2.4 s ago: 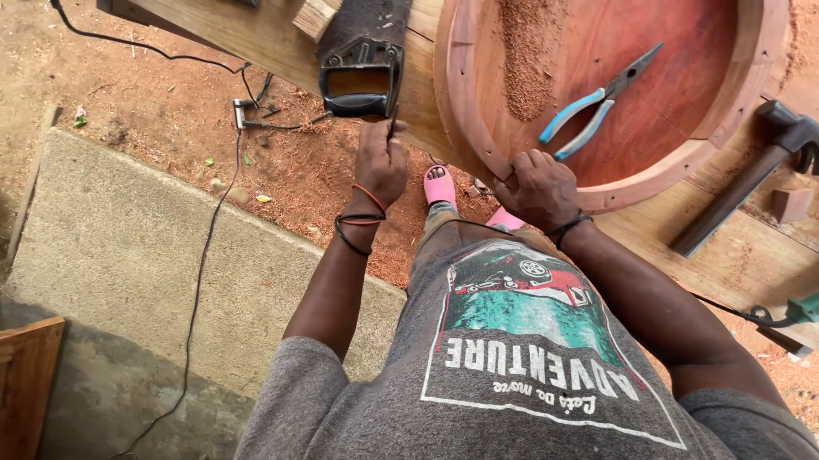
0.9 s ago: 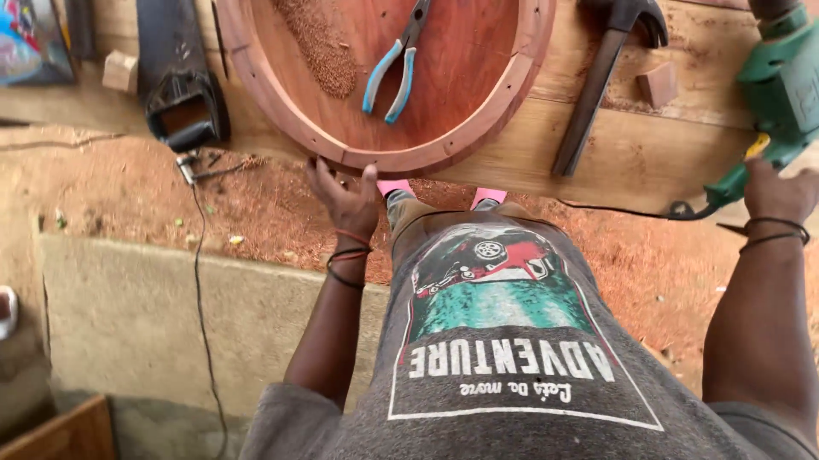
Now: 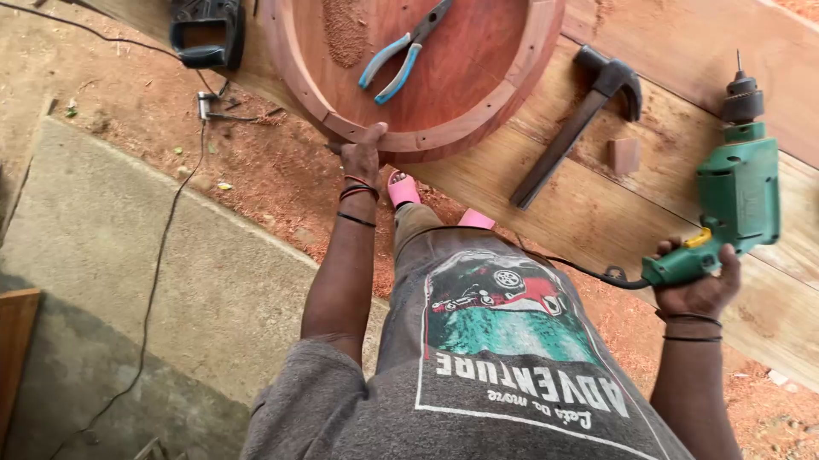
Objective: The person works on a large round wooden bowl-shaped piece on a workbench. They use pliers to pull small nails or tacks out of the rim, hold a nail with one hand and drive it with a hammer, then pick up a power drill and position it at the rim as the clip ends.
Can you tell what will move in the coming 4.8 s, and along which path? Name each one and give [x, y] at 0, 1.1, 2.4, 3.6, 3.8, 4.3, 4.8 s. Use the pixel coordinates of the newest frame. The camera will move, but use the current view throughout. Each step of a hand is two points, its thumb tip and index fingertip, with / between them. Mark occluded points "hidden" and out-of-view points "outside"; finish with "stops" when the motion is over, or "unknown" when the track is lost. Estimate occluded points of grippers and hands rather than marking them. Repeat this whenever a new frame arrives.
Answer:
green power drill: [736, 192] [738, 189] [373, 198] [335, 188] [336, 190] [333, 191] [325, 186]
large round wooden bowl: [412, 28] [406, 31] [389, 44] stops
left hand: [381, 125]/[372, 125] [358, 135]/[328, 124] [313, 157]/[339, 160] [316, 155]/[339, 153] stops
right hand: [729, 251]/[696, 235] [720, 247]/[701, 223] [417, 269]/[422, 253] [393, 268]/[399, 247] [393, 269]/[399, 248] [392, 268]/[399, 246] [380, 264]/[396, 226]

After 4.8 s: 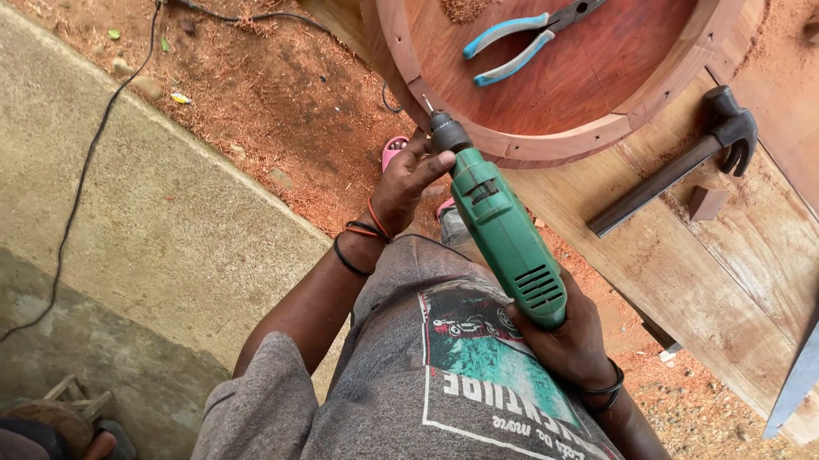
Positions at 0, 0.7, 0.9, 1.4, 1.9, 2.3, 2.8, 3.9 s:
left hand: [447, 156]/[455, 147] [451, 169]/[468, 166] [459, 188]/[477, 177] [463, 194]/[485, 184] [466, 193]/[486, 187] [467, 190]/[487, 189] [469, 187]/[487, 179] [466, 182]/[485, 173]
right hand: [511, 308]/[531, 266] [518, 306]/[541, 252] [517, 305]/[538, 253] [510, 305]/[528, 262] [509, 305]/[533, 254] [510, 302]/[535, 251] [513, 300]/[536, 255] [507, 295]/[532, 247]

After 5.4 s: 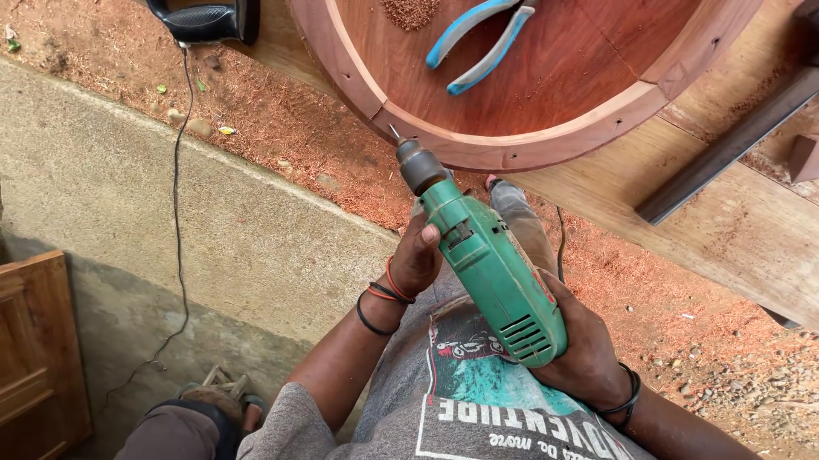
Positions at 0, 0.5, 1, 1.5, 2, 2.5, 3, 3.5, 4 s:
green power drill: [486, 262] [489, 260] [486, 255] [492, 250] [489, 249] [487, 250] [488, 249] [494, 252] [509, 276]
left hand: [429, 230]/[464, 198] [429, 226]/[467, 205] [427, 225]/[467, 189] [436, 217]/[477, 210] [434, 215]/[474, 209] [430, 217]/[475, 210] [432, 220]/[475, 208] [444, 226]/[480, 218] [462, 253]/[490, 232]
right hand: [506, 344]/[537, 268] [506, 339]/[538, 268] [514, 328]/[539, 268] [513, 324]/[533, 268] [508, 322]/[527, 269] [505, 322]/[515, 283] [510, 322]/[529, 278] [518, 330]/[525, 285] [534, 350]/[544, 304]

